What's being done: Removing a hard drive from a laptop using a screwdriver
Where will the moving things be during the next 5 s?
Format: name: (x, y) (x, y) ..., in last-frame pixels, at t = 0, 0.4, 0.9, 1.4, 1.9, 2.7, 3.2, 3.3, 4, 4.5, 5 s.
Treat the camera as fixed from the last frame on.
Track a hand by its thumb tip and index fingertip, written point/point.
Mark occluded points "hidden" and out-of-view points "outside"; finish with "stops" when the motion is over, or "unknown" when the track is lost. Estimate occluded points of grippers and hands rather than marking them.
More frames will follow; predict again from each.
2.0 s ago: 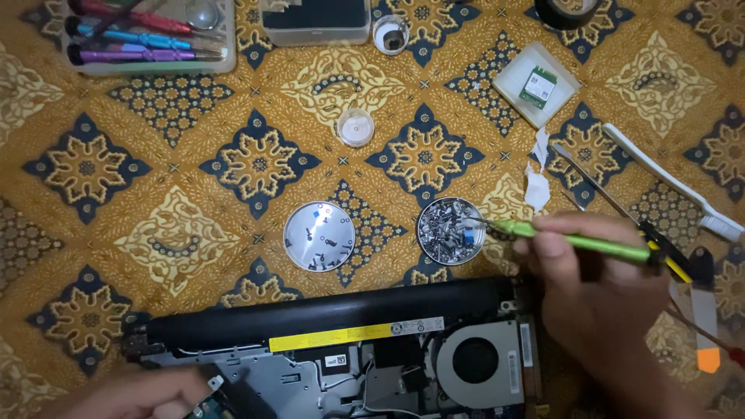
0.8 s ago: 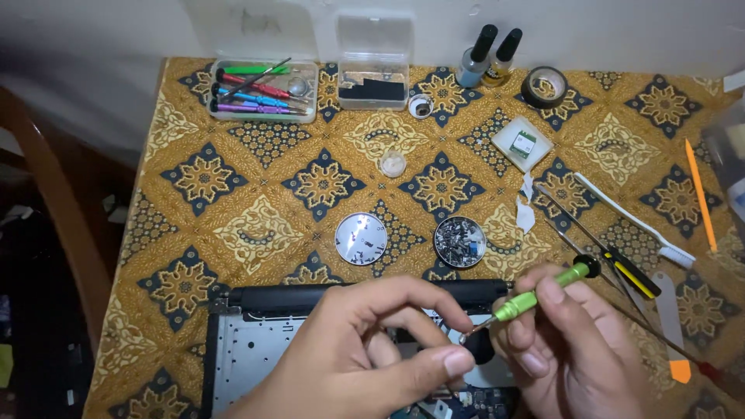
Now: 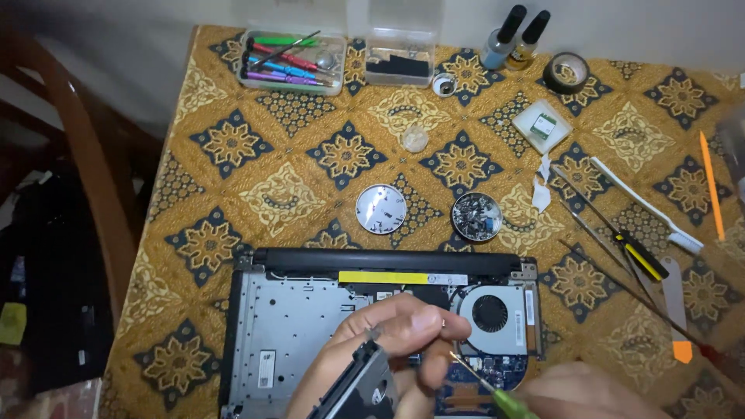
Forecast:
green precision screwdriver: (503, 399) (509, 395) (500, 383) (500, 381) (565, 355) (465, 329) (451, 319) (454, 318) (466, 327) (525, 314) (528, 317)
laptop hard drive in metal bracket: (361, 386) (372, 397) (369, 390) (370, 387) (382, 384) (402, 391) outside (410, 418) (374, 380) (392, 338) (384, 325)
left hand: (431, 317)/(462, 331) (438, 325)/(469, 340) (432, 322)/(470, 328) (438, 323)/(467, 336) (435, 309)/(443, 318) (405, 296)/(408, 313) (413, 308)/(417, 318) (418, 311)/(422, 316) (358, 280)/(380, 288) (391, 334)/(387, 291) (379, 340)/(381, 281)
right hand: outside/(514, 418) (516, 417)/(494, 410) (518, 398)/(567, 408) (536, 416)/(519, 381) (563, 362)/(541, 324) (458, 332)/(456, 311) (456, 334)/(451, 310) (459, 334)/(455, 310) (473, 341)/(469, 320) (528, 323)/(530, 304) (530, 321)/(534, 304)

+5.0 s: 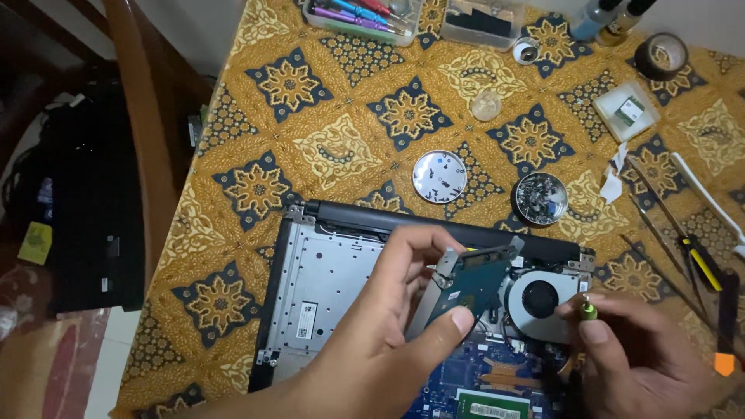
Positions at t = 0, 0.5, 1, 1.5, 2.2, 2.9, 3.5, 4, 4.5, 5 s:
green precision screwdriver: (588, 310) (570, 340) (554, 347) (555, 358) (549, 363) (551, 364) (575, 359) (574, 361) (582, 371) (586, 381)
laptop hard drive in metal bracket: (466, 297) (450, 311) (454, 317) (448, 320) (453, 330) (460, 325) (459, 323) (460, 326) (465, 333) (448, 341)
tiny silver screw: hidden (541, 324) (504, 323) (498, 325) (490, 329) (490, 327) (512, 321) (510, 327) hidden hidden
left hand: (463, 311)/(462, 251) (471, 313)/(465, 251) (469, 321)/(466, 267) (459, 318)/(465, 266) (464, 330)/(468, 280) (475, 331)/(471, 273) (480, 328)/(469, 274) (482, 334)/(469, 277) (487, 349)/(478, 289) (467, 355)/(462, 292)
right hand: (590, 315)/(597, 298) (573, 358)/(577, 324) (553, 368)/(557, 332) (555, 374)/(556, 338) (553, 374)/(558, 393) (562, 382)/(570, 390) (592, 394)/(569, 363) (565, 387)/(579, 347) (577, 393)/(580, 361) (567, 386)/(565, 366)

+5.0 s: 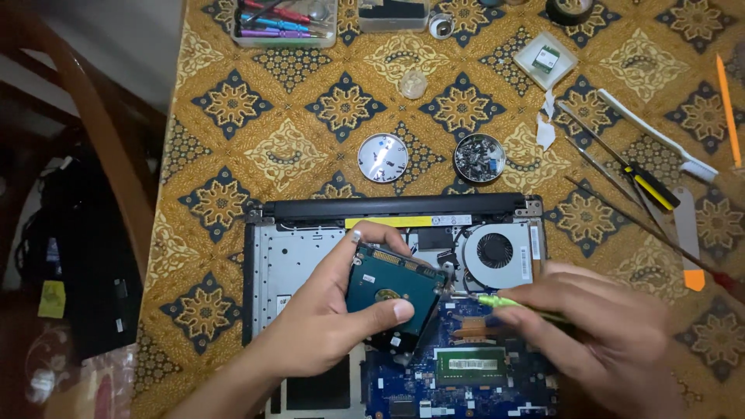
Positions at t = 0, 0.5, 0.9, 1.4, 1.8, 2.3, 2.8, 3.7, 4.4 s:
green precision screwdriver: (518, 307) (510, 312) (501, 310) (504, 315) (495, 312) (497, 319) (525, 314) (567, 337) (575, 345)
laptop hard drive in metal bracket: (392, 297) (383, 304) (383, 306) (381, 305) (383, 307) (382, 315) (359, 317) (397, 310) (394, 290)
left hand: (408, 305)/(401, 252) (398, 304)/(392, 254) (399, 309)/(395, 258) (397, 310)/(393, 261) (398, 312)/(395, 260) (400, 318)/(398, 268) (365, 300)/(383, 247) (405, 316)/(379, 256) (391, 289)/(374, 233)
right hand: (500, 314)/(501, 299) (489, 328)/(499, 301) (490, 315)/(479, 310) (483, 330)/(484, 299) (486, 322)/(481, 308) (479, 325)/(478, 312) (500, 336)/(508, 335) (453, 339)/(520, 358) (442, 351)/(531, 352)

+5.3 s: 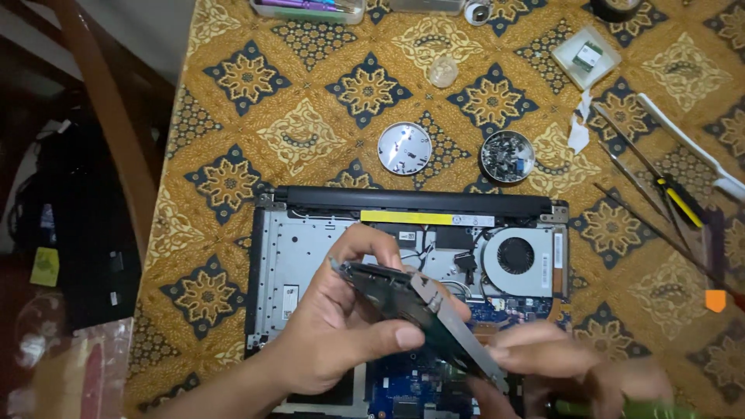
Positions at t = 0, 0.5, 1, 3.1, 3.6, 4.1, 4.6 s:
green precision screwdriver: hidden hidden (619, 391) (568, 183) (596, 146) (585, 159) (558, 171)
laptop hard drive in metal bracket: (421, 324) (418, 329) (410, 326) hidden hidden hidden (351, 307)
right hand: (501, 380)/(555, 405) (522, 414)/(570, 407) (568, 394)/(576, 402) (542, 191)/(535, 158) (602, 167)/(616, 147) (581, 163)/(575, 155) (545, 174)/(541, 165)

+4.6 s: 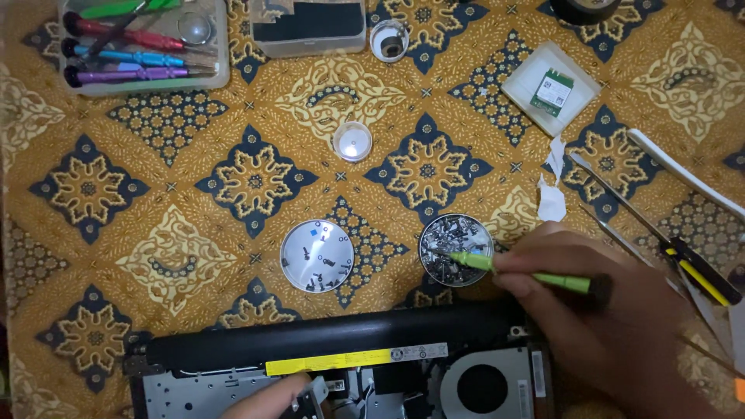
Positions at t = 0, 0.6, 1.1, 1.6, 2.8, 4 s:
green precision screwdriver: (524, 272) (565, 232) (583, 225) (587, 223) (595, 247) (561, 271)
right hand: (507, 275)/(500, 262) (570, 220)/(555, 227) (598, 215)/(577, 222) (595, 209)/(576, 223) (594, 239)/(589, 247) (582, 261)/(560, 270)

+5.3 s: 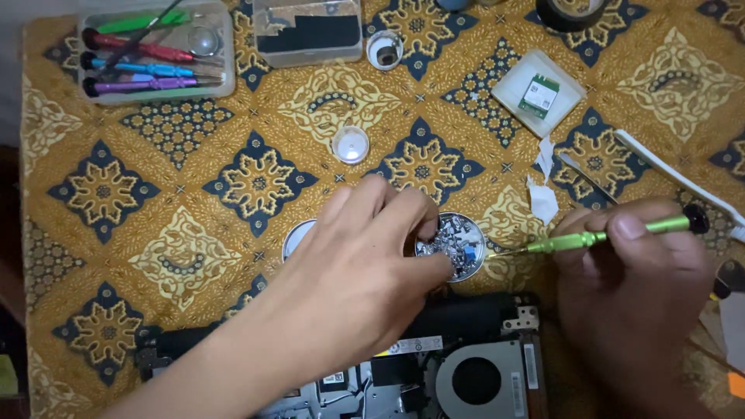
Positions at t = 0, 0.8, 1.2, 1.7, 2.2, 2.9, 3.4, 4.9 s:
green precision screwdriver: (603, 235) (602, 246) (610, 253) (621, 242) (563, 276) (541, 288) (562, 307) outside
round tin full of screws: (452, 247) (450, 244) (453, 259) (440, 249) (429, 241) stops
left hand: (418, 273)/(417, 270) (427, 256)/(440, 256) (429, 273)/(474, 220) (420, 280)/(457, 214) (421, 284)/(412, 199) (433, 296)/(407, 210) (440, 279)/(431, 247) unknown
right hand: (595, 228)/(607, 242) (576, 218)/(593, 266) (562, 243)/(590, 229) (637, 234)/(619, 243) (562, 263)/(568, 263) (531, 280)/(536, 271) (568, 310)/(570, 297) outside

